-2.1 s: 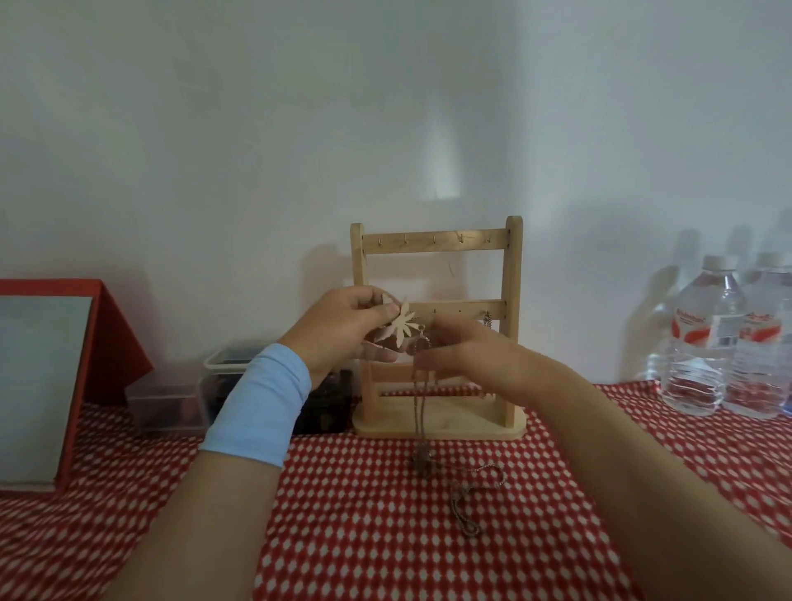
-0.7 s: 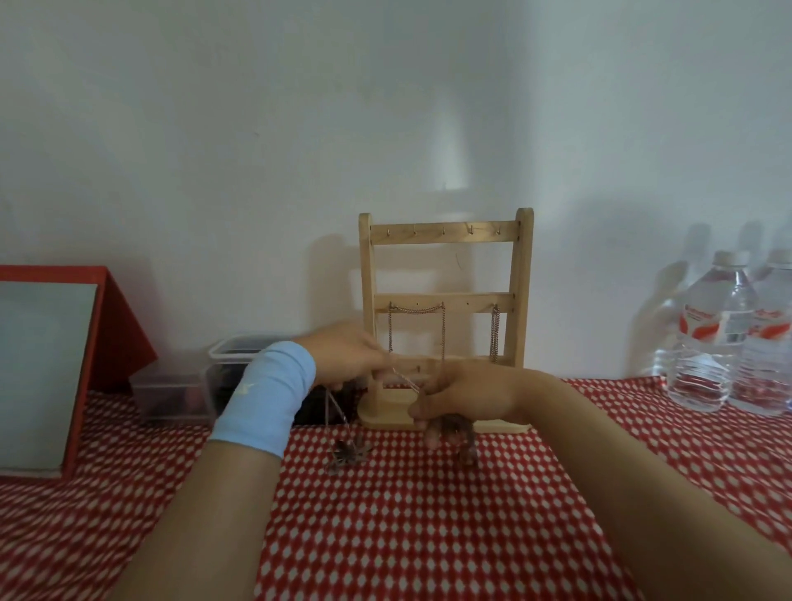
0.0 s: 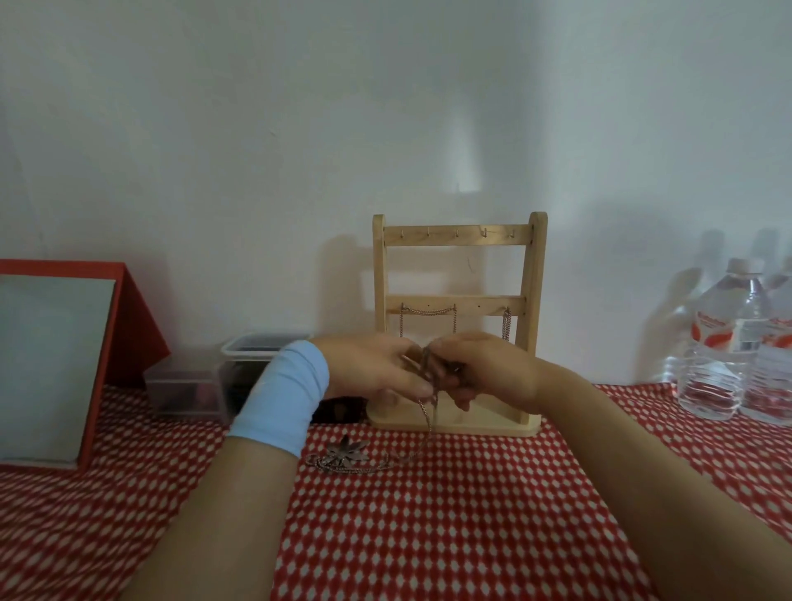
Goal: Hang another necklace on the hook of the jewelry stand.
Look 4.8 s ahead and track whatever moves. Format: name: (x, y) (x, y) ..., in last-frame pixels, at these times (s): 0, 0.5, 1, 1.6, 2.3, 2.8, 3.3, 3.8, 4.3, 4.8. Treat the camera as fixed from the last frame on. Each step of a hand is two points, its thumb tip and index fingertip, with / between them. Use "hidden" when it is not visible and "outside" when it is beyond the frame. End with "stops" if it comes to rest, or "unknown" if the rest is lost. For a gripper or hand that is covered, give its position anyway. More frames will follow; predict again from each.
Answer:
tangled silver chain necklaces with pendants: (427, 394) (426, 372) (422, 353) (442, 356) (416, 353) (415, 339) (408, 355) (405, 360) (416, 364) (427, 383)
left hand: (427, 390)/(436, 375) (420, 350)/(434, 352) (428, 351)/(422, 351) (445, 342)/(440, 333) (420, 331)/(423, 339) (393, 311)/(403, 325) (422, 324)/(425, 340) (419, 322)/(424, 349) (430, 331)/(418, 362) (448, 334)/(446, 354)
right hand: (428, 345)/(445, 379) (442, 319)/(450, 357) (459, 348)/(450, 367) (440, 331)/(434, 350) (432, 328)/(433, 356) (440, 358)/(437, 383) (425, 369)/(404, 369) (424, 343)/(415, 361) (426, 340)/(420, 353) (433, 348)/(423, 375)

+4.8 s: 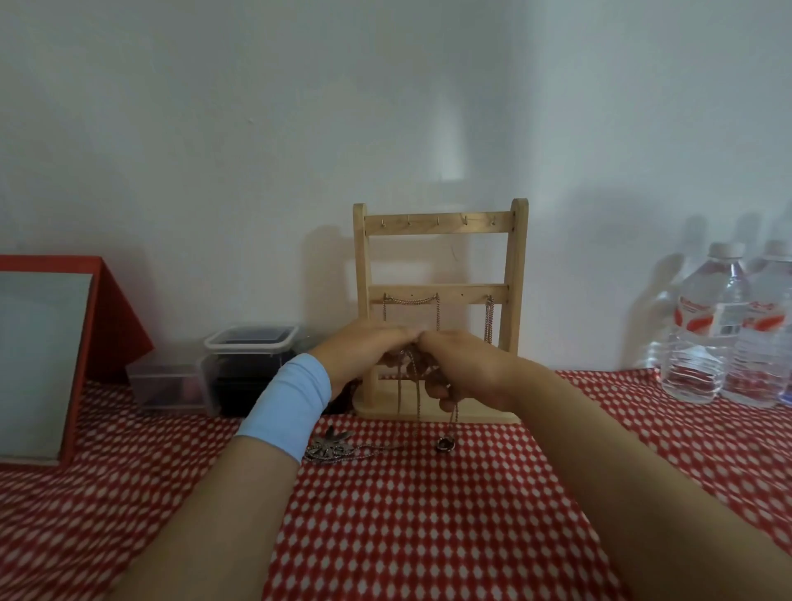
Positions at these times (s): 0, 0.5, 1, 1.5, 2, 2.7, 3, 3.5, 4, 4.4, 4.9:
tangled silver chain necklaces with pendants: (408, 372) (407, 365) (399, 354) (407, 367) (405, 349) (394, 373) (398, 437) (424, 475) (407, 472) (413, 443) (409, 438)
left hand: (429, 323)/(428, 343) (406, 316)/(414, 339) (400, 305)/(410, 329) (410, 321)/(410, 344) (399, 305)/(398, 325) (388, 333)/(390, 351) (392, 402)/(387, 422) (424, 437)/(437, 439) (383, 463)/(401, 454) (405, 437)/(412, 430) (399, 429)/(396, 442)
right hand: (414, 337)/(405, 365) (403, 335)/(404, 352) (412, 323)/(419, 335) (401, 335)/(410, 353) (413, 345)/(410, 356) (403, 353)/(402, 372) (413, 414)/(410, 416) (449, 446)/(432, 446) (421, 463)/(418, 463) (423, 418)/(421, 433) (425, 436)/(421, 439)

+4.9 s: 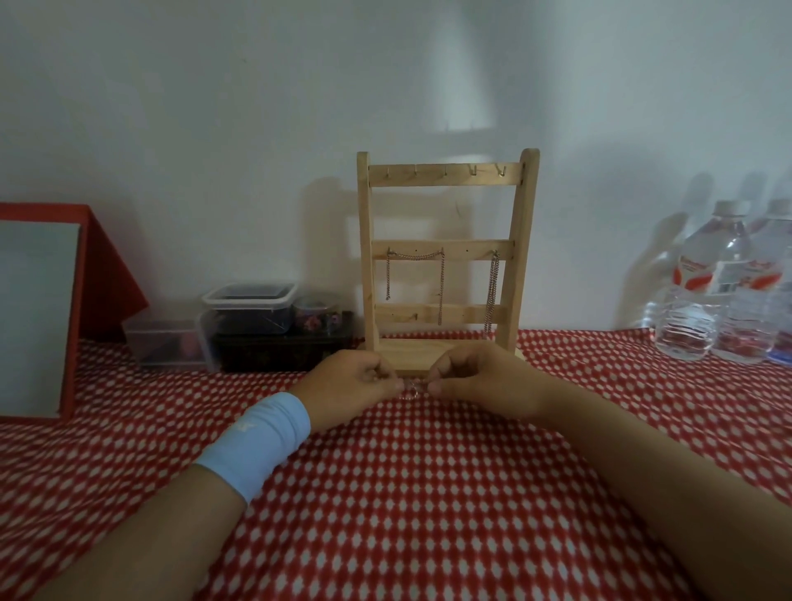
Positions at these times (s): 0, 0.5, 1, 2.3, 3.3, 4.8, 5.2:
tangled silver chain necklaces with pendants: (415, 389) (409, 377) (410, 406) (425, 362) (411, 388) (419, 387) (416, 385)
left hand: (404, 381)/(401, 393) (384, 357)/(386, 369) (357, 395)/(366, 389) (414, 355)/(423, 358) (412, 358)/(427, 383) (415, 358)/(421, 358) (411, 356)/(421, 360)
right hand: (430, 388)/(426, 391) (446, 352)/(447, 387) (433, 365)/(445, 395) (434, 345)/(422, 367) (419, 360)/(417, 370) (421, 353)/(423, 377) (419, 353)/(413, 364)

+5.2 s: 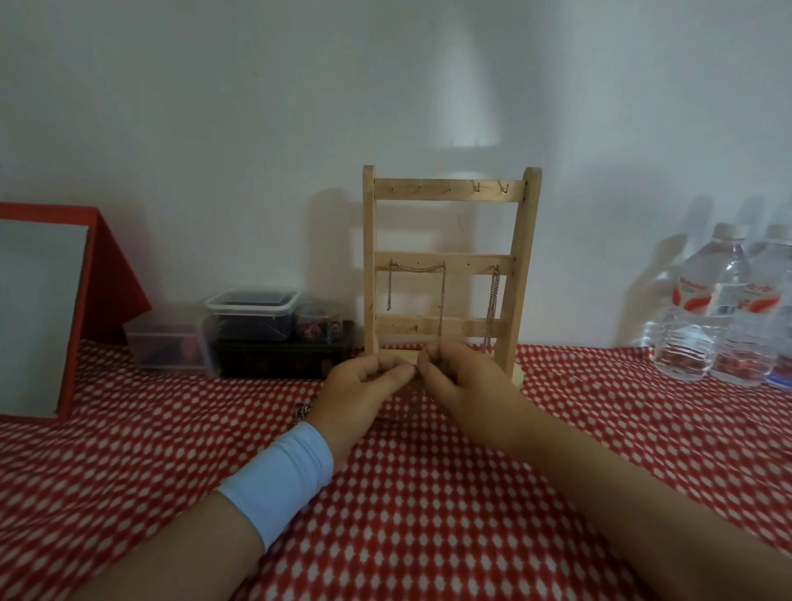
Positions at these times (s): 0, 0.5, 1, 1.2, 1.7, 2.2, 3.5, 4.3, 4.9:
tangled silver chain necklaces with pendants: (415, 397) (417, 393) (419, 390) (417, 387) (418, 398) (423, 411) (417, 425) (410, 411) (423, 394)
left hand: (410, 368)/(420, 372) (412, 366)/(417, 365) (413, 373)/(424, 366) (409, 364)/(421, 362) (413, 369)/(427, 383) (426, 385)/(416, 359) (419, 413)/(424, 417) (411, 382)/(423, 391) (414, 383)/(415, 389)
right hand: (418, 364)/(412, 376) (425, 368)/(420, 373) (426, 365)/(425, 388) (428, 360)/(416, 356) (421, 371)/(417, 373) (433, 376)/(424, 383) (421, 419)/(422, 421) (422, 399)/(418, 376) (437, 397)/(421, 376)

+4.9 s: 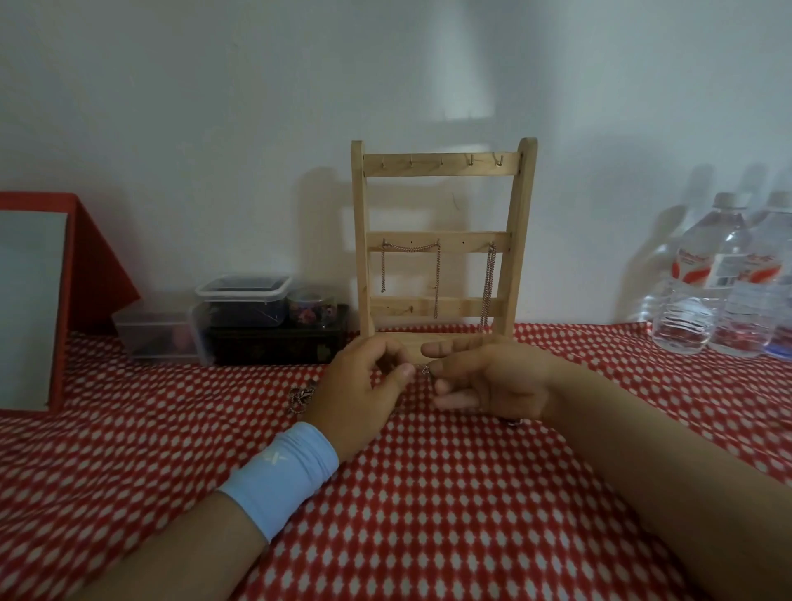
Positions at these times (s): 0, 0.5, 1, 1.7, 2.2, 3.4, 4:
tangled silver chain necklaces with pendants: (420, 375) (418, 402) (411, 401) (409, 406) (418, 402) (407, 383) (408, 417)
left hand: (410, 364)/(411, 370) (422, 372)/(424, 362) (412, 372)/(416, 377) (414, 372)/(419, 389) (421, 384)/(429, 395) (394, 343)/(408, 352) (405, 363)/(400, 381)
right hand: (433, 378)/(417, 357) (430, 391)/(419, 378) (414, 373)/(420, 366) (416, 390)/(409, 363) (427, 375)/(438, 390) (438, 324)/(429, 335) (433, 415)/(418, 403)

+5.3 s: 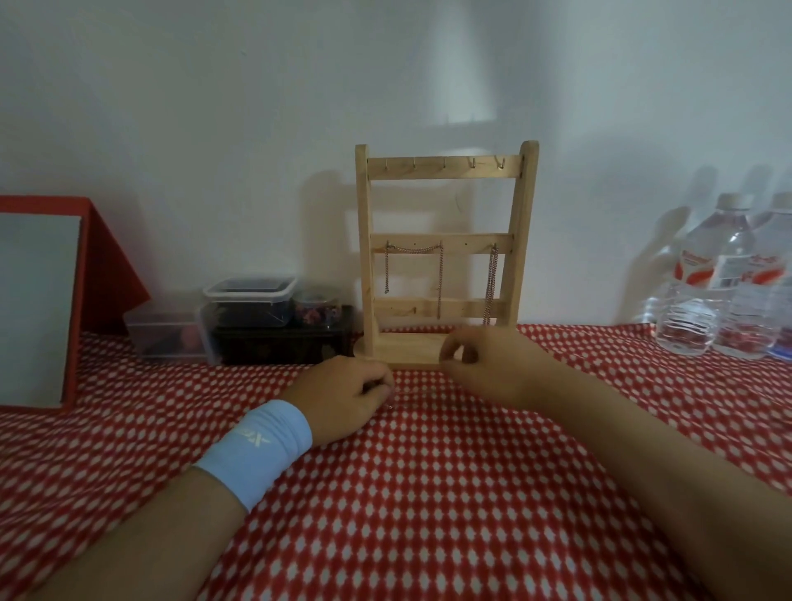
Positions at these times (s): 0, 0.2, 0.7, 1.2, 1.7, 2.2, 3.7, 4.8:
tangled silver chain necklaces with pendants: (415, 390) (417, 401) (395, 380) (411, 367) (408, 374) (415, 369) (413, 375) (421, 380)
left hand: (392, 385)/(396, 397) (393, 386)/(404, 398) (392, 355)/(407, 357) (405, 368)/(413, 359) (404, 361)/(415, 380) (409, 366)/(413, 357) (406, 358)/(414, 361) (423, 371)/(416, 357)
right hand: (441, 360)/(442, 362) (442, 389)/(461, 398) (416, 366)/(412, 384) (417, 357)/(411, 372) (418, 364)/(412, 369) (422, 360)/(417, 374) (419, 363)/(413, 370) (419, 368)/(429, 352)

